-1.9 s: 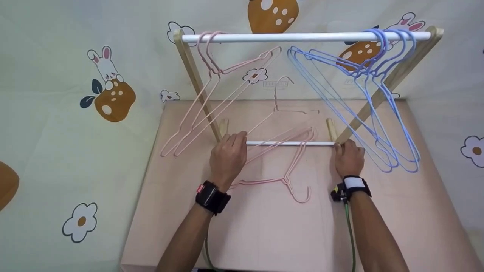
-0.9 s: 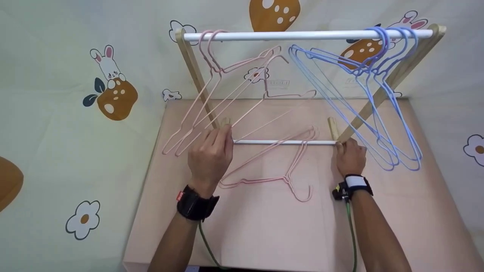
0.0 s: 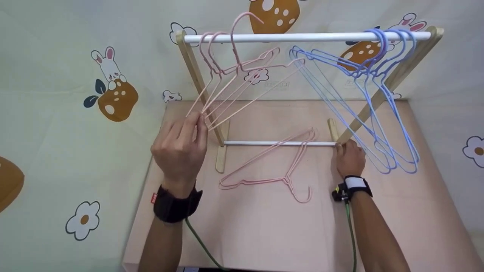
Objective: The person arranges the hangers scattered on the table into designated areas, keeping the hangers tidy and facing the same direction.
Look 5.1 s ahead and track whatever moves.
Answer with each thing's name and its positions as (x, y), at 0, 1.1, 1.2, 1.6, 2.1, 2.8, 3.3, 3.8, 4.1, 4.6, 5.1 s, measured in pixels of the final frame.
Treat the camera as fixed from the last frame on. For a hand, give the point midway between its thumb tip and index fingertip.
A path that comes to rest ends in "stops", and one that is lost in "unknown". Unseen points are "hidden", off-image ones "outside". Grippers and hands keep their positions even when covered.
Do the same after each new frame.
pink wire hanger: (240, 88) (229, 93) (228, 93) (230, 92) stops
left hand: (195, 117) (192, 118) (192, 119) (194, 124) (198, 125) (199, 126) (200, 126) (236, 141) (253, 150) (257, 161) (259, 172)

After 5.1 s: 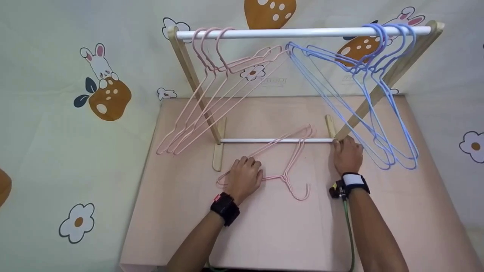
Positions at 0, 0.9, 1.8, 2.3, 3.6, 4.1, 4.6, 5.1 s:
pink wire hanger: (273, 162) (273, 163) (270, 160) (267, 152) (251, 138) (241, 130) (240, 114) (234, 93)
left hand: (256, 170) (260, 179) (260, 177) (258, 168) (237, 147) (227, 139) (222, 123) (211, 100)

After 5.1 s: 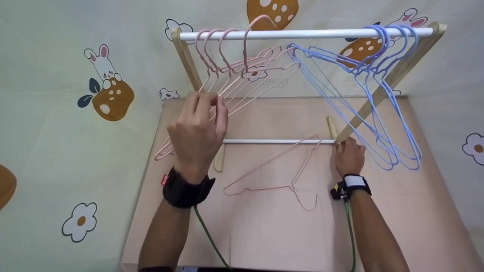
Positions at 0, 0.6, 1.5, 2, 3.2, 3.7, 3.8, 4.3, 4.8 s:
pink wire hanger: (237, 94) (232, 82) (237, 84) (241, 87) (252, 90) (255, 88) stops
left hand: (213, 101) (213, 88) (221, 91) (224, 95) (235, 106) (234, 109) (235, 110) (266, 148) (267, 180)

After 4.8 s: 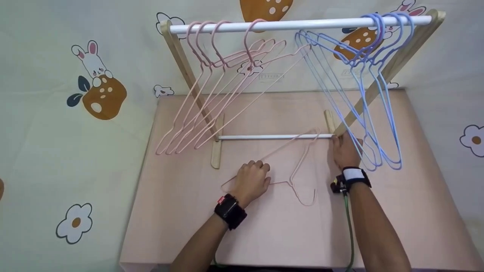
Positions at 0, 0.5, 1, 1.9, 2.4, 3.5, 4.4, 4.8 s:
pink wire hanger: (279, 170) (279, 170) (276, 166) (272, 160) (270, 154) (261, 134) (256, 105) (250, 95)
left hand: (264, 176) (265, 185) (262, 178) (261, 171) (257, 161) (242, 141) (236, 115) (234, 107)

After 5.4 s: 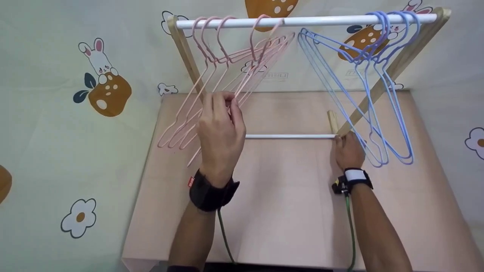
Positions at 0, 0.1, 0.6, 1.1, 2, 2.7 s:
pink wire hanger: (248, 88) (247, 88) (261, 83) (263, 84) (278, 85) (278, 84)
left hand: (232, 101) (232, 101) (245, 95) (250, 94) (269, 116) (274, 124)

